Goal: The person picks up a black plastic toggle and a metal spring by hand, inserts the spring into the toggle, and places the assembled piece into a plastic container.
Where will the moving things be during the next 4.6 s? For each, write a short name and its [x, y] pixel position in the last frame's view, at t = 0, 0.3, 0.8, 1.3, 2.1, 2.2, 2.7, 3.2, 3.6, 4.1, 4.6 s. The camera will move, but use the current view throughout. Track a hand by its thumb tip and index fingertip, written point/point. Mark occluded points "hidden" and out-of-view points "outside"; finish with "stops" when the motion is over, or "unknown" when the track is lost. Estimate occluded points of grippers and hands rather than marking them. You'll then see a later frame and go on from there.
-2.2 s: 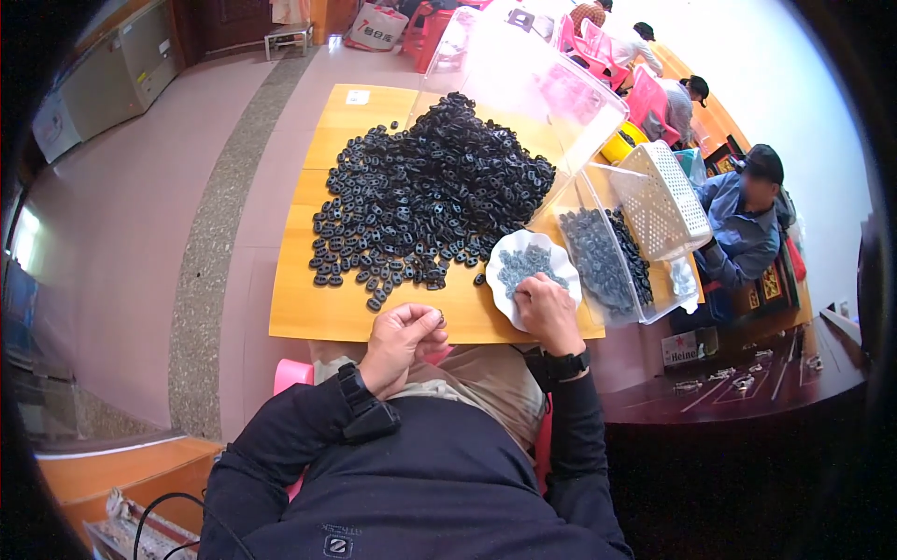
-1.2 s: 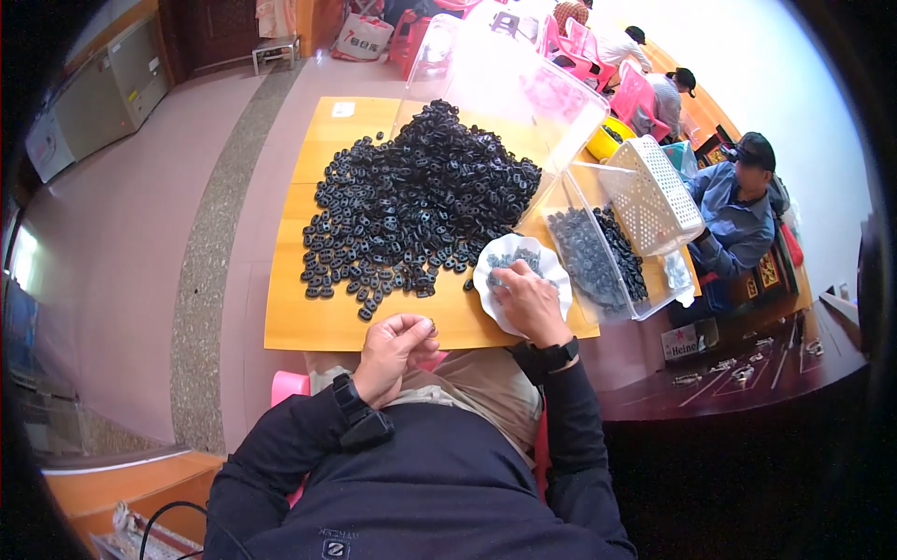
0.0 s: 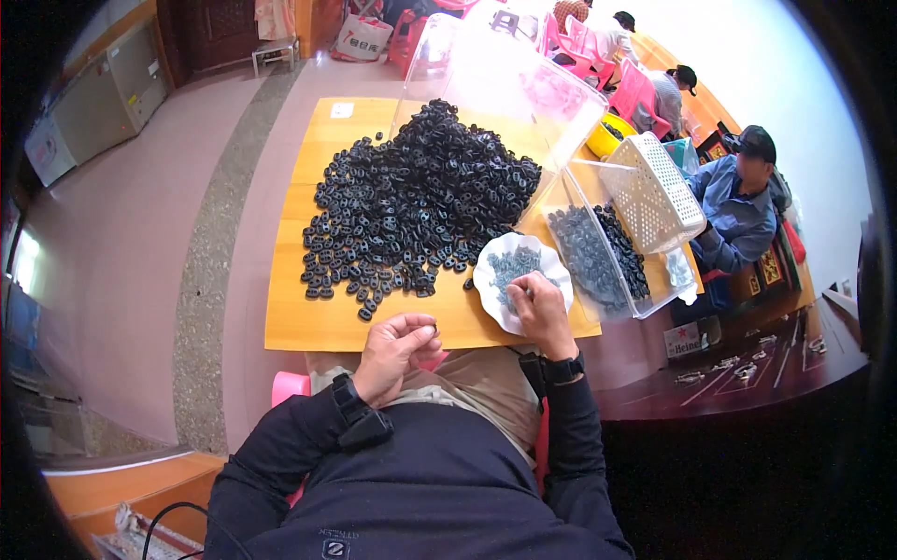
small metal spring: [512, 286] [479, 314] [447, 338] [447, 337] [444, 333] [444, 334] [455, 329] [528, 289] [449, 329] stops
left hand: [428, 327]/[432, 323] [438, 334]/[446, 338] [435, 332]/[448, 342] [434, 333]/[444, 340] [432, 330]/[441, 335] [434, 330]/[443, 336] [429, 328]/[436, 335] [435, 326]/[440, 336] [439, 330]/[451, 337] [438, 330]/[444, 328] [436, 332]/[440, 326]
right hand: [515, 289]/[517, 289] [483, 313]/[487, 314] [450, 338]/[453, 334] [450, 337]/[452, 335] [448, 335]/[456, 334] [450, 335]/[457, 335] [465, 330]/[465, 327] [528, 293]/[529, 290] [452, 337]/[450, 325] [460, 325]/[456, 324] [457, 329]/[453, 327]

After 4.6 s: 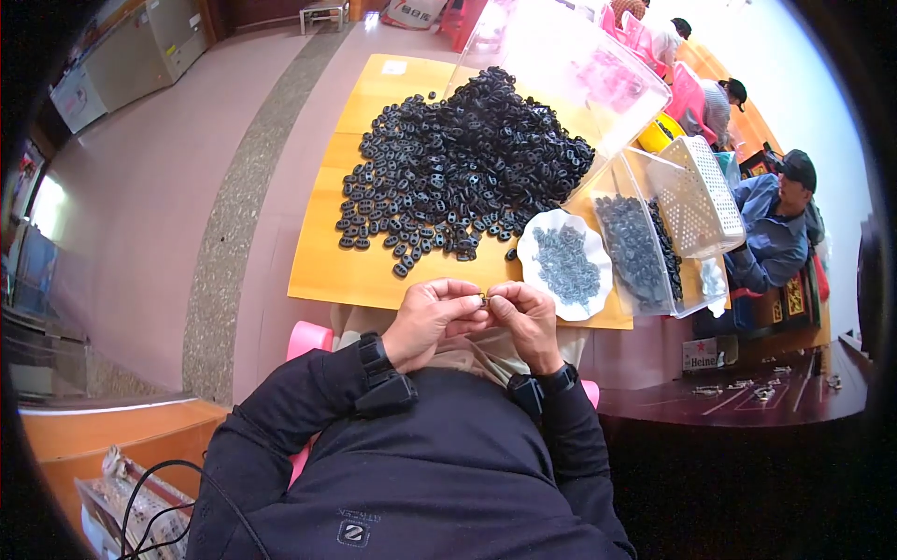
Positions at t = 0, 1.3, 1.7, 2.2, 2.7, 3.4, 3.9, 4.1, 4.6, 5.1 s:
small black plastic toggle plunger: [484, 300] [483, 300] [482, 299] [465, 284] stops
small metal spring: [486, 295] [487, 297] [485, 296] [463, 280] [463, 280] [461, 278] [462, 278] [463, 280] hidden hidden
black oval plastic toggle housing: [512, 255] [512, 255] [512, 255] [509, 251] [499, 264] [485, 280] [488, 283] [484, 287] [478, 292] [477, 293]
left hand: [473, 298]/[476, 292] [475, 301]/[478, 295] [473, 300]/[475, 295] [459, 285]/[457, 281] [458, 285]/[455, 280] [456, 283]/[454, 279] [455, 283]/[457, 279] [458, 285]/[459, 279] [466, 292]/[463, 281] [466, 292]/[464, 282]
right hand: [495, 297]/[490, 295] [497, 302]/[489, 299] [496, 299]/[488, 299] [494, 282]/[506, 261] [491, 289]/[506, 267] [491, 284]/[497, 279] [491, 290]/[488, 277] [486, 293]/[483, 276] [482, 301]/[476, 280] [483, 302]/[476, 280]

